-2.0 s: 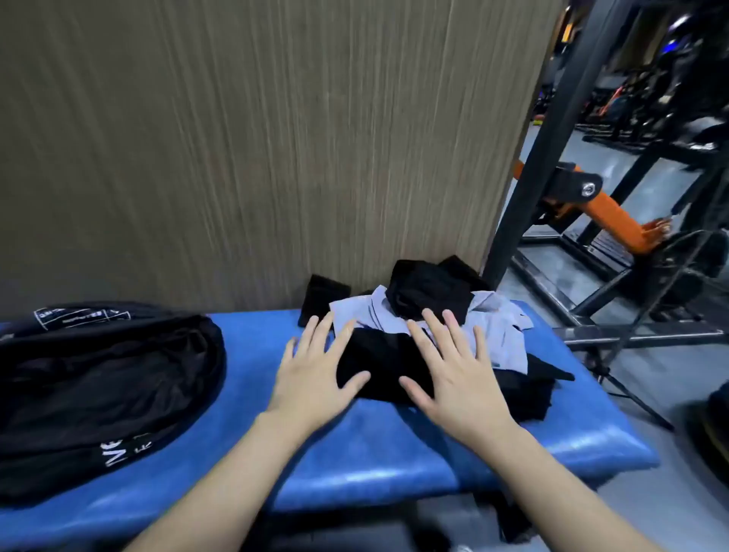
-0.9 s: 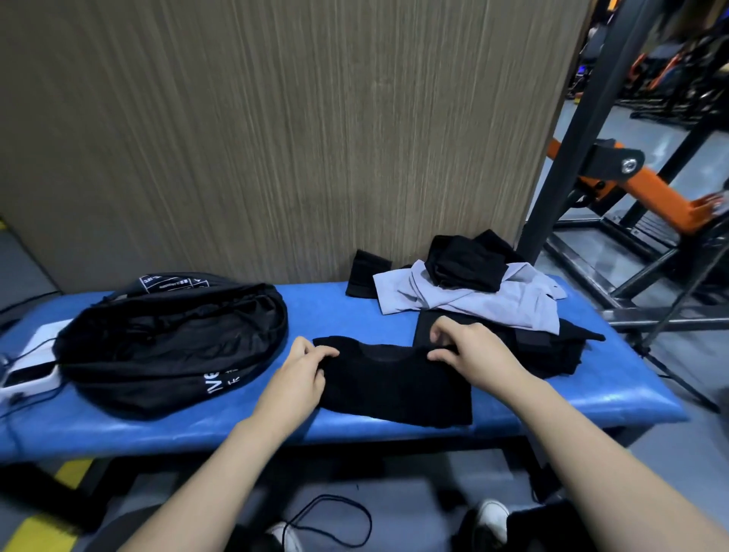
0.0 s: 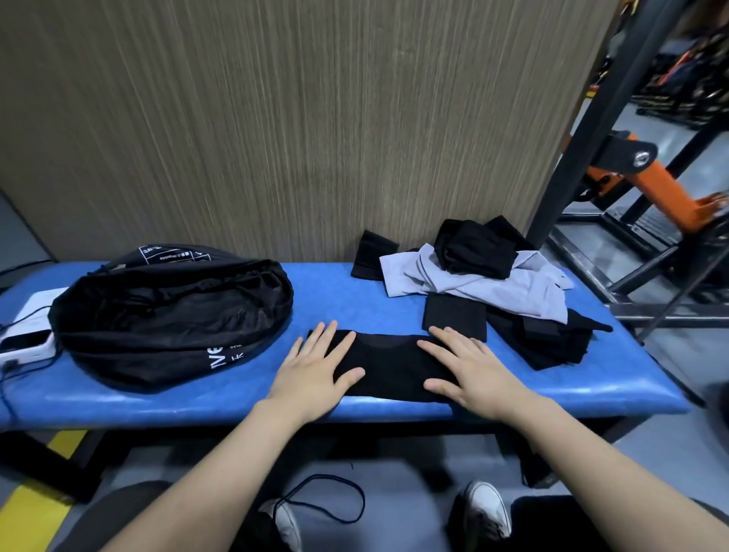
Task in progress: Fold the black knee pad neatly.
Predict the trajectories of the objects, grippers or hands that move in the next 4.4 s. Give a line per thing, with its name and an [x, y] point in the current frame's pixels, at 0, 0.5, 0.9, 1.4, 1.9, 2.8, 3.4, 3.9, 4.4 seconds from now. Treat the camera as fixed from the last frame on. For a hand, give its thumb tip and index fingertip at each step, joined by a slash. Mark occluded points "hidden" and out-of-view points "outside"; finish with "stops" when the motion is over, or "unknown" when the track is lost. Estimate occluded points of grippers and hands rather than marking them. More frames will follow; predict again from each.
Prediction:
black knee pad with gray ring: [390, 365] [409, 369] [410, 370] [414, 362] [409, 362] [374, 378] [380, 366] [382, 363] [368, 358]
left hand: [359, 367]/[351, 329] [370, 370]/[361, 331] [369, 370]/[360, 331] [352, 365]/[355, 334] [353, 363]/[358, 338] [351, 364]/[345, 333] [358, 353]/[362, 322] [363, 372]/[371, 337] [352, 372]/[357, 335]
right hand: [430, 380]/[421, 340] [453, 395]/[447, 344] [459, 373]/[454, 363] [488, 363]/[472, 344] [467, 332]/[447, 316] [352, 354]/[339, 335] [400, 348]/[391, 334] [398, 384]/[390, 343] [390, 378]/[379, 336]

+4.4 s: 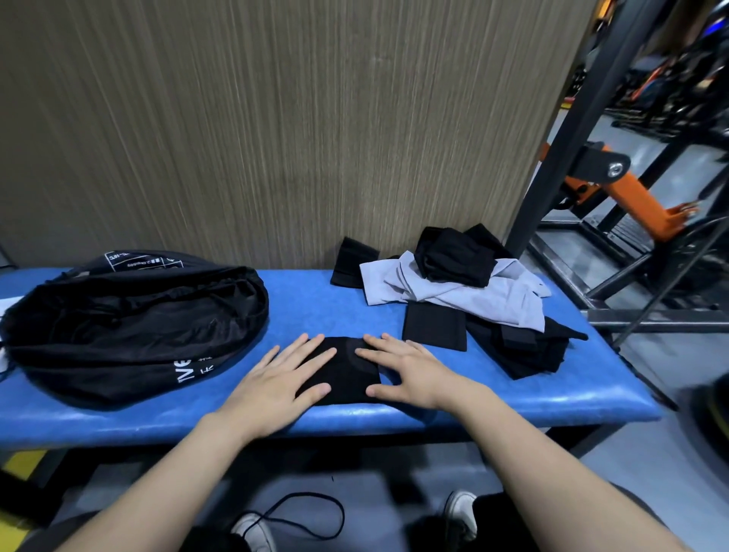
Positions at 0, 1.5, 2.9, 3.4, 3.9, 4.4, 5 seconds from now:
black knee pad with gray ring: [454, 256] [453, 253] [409, 311] [382, 328] [379, 348] [366, 363] [318, 372]
left hand: [326, 384]/[334, 345] [435, 314]/[431, 292] [309, 334]/[349, 304] [315, 324]/[311, 321] [317, 338]/[326, 324] [314, 362]/[320, 339] [295, 345]/[306, 335]
right hand: [367, 389]/[357, 346] [475, 270]/[474, 268] [482, 331]/[482, 325] [457, 330]/[456, 320] [454, 330]/[437, 303] [430, 334]/[417, 324] [301, 348]/[299, 319]

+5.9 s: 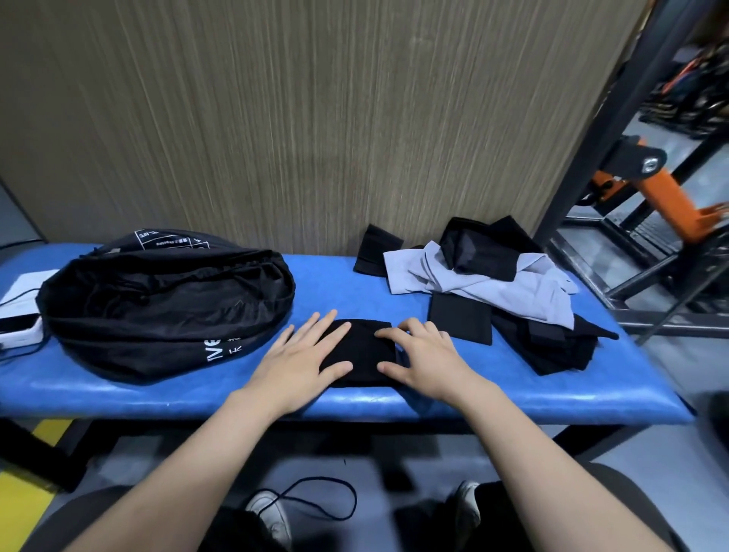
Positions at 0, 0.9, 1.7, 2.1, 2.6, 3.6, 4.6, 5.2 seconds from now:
black knee pad with gray ring: [362, 352] [316, 343] stops
black knee pad with gray ring: [480, 250] [480, 250] [485, 251] [503, 246] [467, 287] [454, 332] [460, 364] [449, 363]
left hand: [348, 362]/[348, 319] [388, 312]/[383, 297] [477, 262]/[469, 247] [488, 260]/[500, 238] [480, 325]/[458, 276] [425, 312]/[410, 309] [413, 357]/[415, 347] [422, 364]/[424, 338]
right hand: [377, 361]/[376, 327] [449, 312]/[451, 293] [496, 272]/[500, 263] [518, 255]/[524, 242] [493, 275]/[499, 257] [516, 286]/[521, 281] [525, 361]/[513, 347] [486, 345]/[478, 327]

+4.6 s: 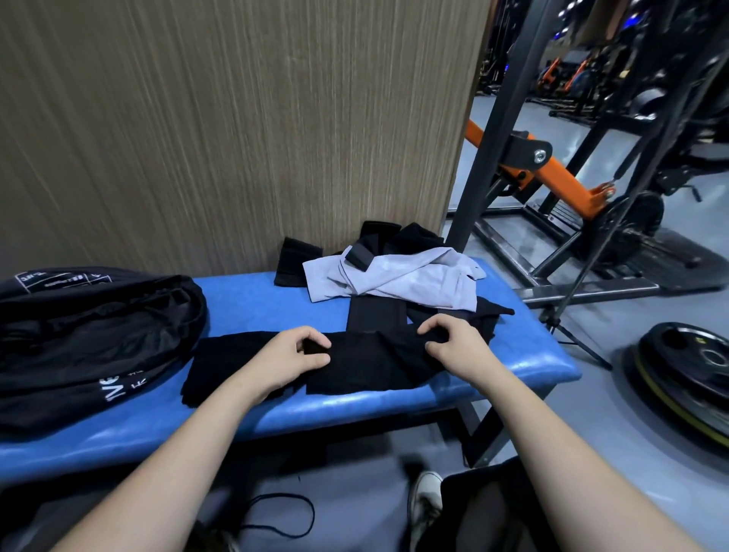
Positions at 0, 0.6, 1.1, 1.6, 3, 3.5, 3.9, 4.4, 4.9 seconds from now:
black knee pad with gray ring: [374, 360] [360, 360] [333, 368] [336, 341] [244, 356] [249, 362] [256, 364] [239, 364] [223, 366]
left hand: [328, 360]/[329, 350] [336, 365]/[337, 340] [322, 336]/[322, 309] [306, 344]/[321, 314] [211, 352]/[224, 330] [213, 358]/[212, 336] [244, 366]/[243, 351] [227, 373]/[232, 337] [321, 343]/[315, 323]
right hand: [433, 346]/[420, 335] [391, 338]/[379, 322] [327, 350]/[323, 327] [363, 338]/[356, 307] [273, 342]/[262, 330] [268, 345]/[270, 325] [261, 372]/[267, 333] [245, 379]/[255, 337] [348, 349]/[351, 334]

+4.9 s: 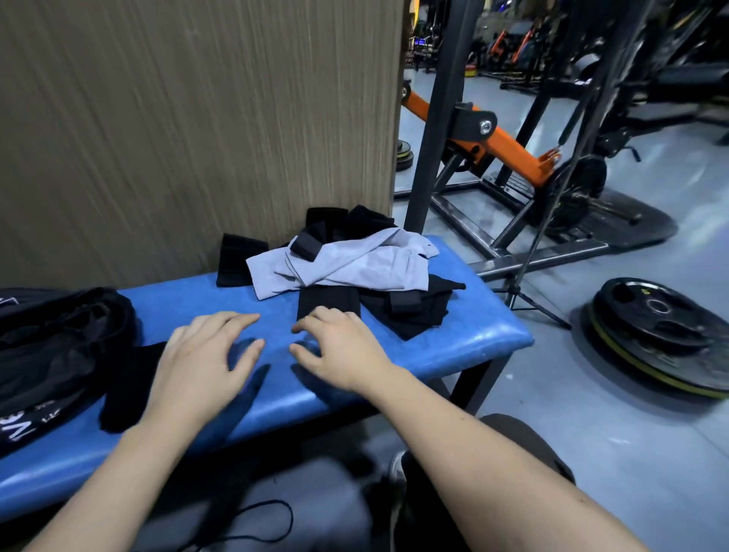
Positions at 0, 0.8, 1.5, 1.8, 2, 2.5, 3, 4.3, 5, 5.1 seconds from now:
black knee pad with gray ring: [416, 307] [416, 307] [432, 292] [447, 295] [450, 294] [397, 296] [297, 314] [319, 352] [290, 357] [283, 360]
left hand: [258, 344]/[253, 323] [428, 321]/[429, 310] [405, 311]/[379, 287] [427, 318]/[402, 290] [439, 309]/[422, 286] [378, 291]/[362, 286] [279, 292]/[278, 293] [253, 359]/[256, 347] [240, 355]/[251, 348] [239, 357]/[249, 348]
right hand: [292, 346]/[296, 329] [462, 304]/[457, 279] [465, 281]/[466, 282] [482, 262]/[477, 267] [475, 263]/[472, 271] [418, 261]/[415, 276] [283, 291]/[275, 293] [370, 320]/[364, 299] [304, 317]/[297, 311] [283, 326]/[277, 320]

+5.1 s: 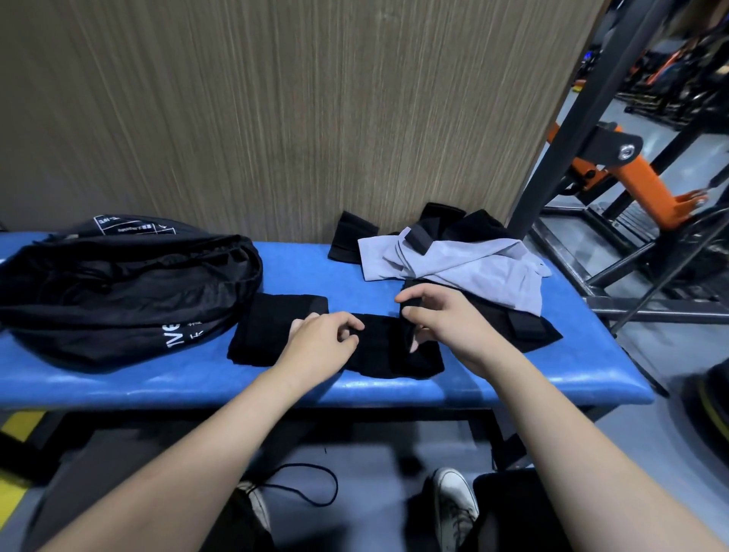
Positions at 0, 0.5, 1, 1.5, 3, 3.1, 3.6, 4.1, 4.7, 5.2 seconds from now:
black knee pad with gray ring: [393, 344] [382, 348] [401, 333] [345, 308] [276, 318] [275, 317] [301, 316] stops
black support wrap with strap: [524, 327] [524, 327] [524, 327] [524, 327] [524, 327] [524, 327] [524, 327] [524, 327] [519, 331] [561, 319]
left hand: [354, 329]/[364, 324] [364, 327]/[362, 305] [379, 326]/[388, 307] [328, 316]/[340, 289] [266, 320]/[269, 288] [266, 320]/[267, 287] [296, 307]/[290, 284] [453, 324]/[452, 313] [491, 339]/[494, 307] [501, 319]/[502, 303]
right hand: [405, 312]/[399, 305] [391, 318]/[382, 301] [428, 339]/[417, 299] [385, 313]/[374, 286] [283, 338]/[290, 290] [278, 337]/[287, 291] [336, 315]/[341, 289] [484, 348]/[481, 334] [543, 345]/[536, 343] [636, 319]/[619, 313]

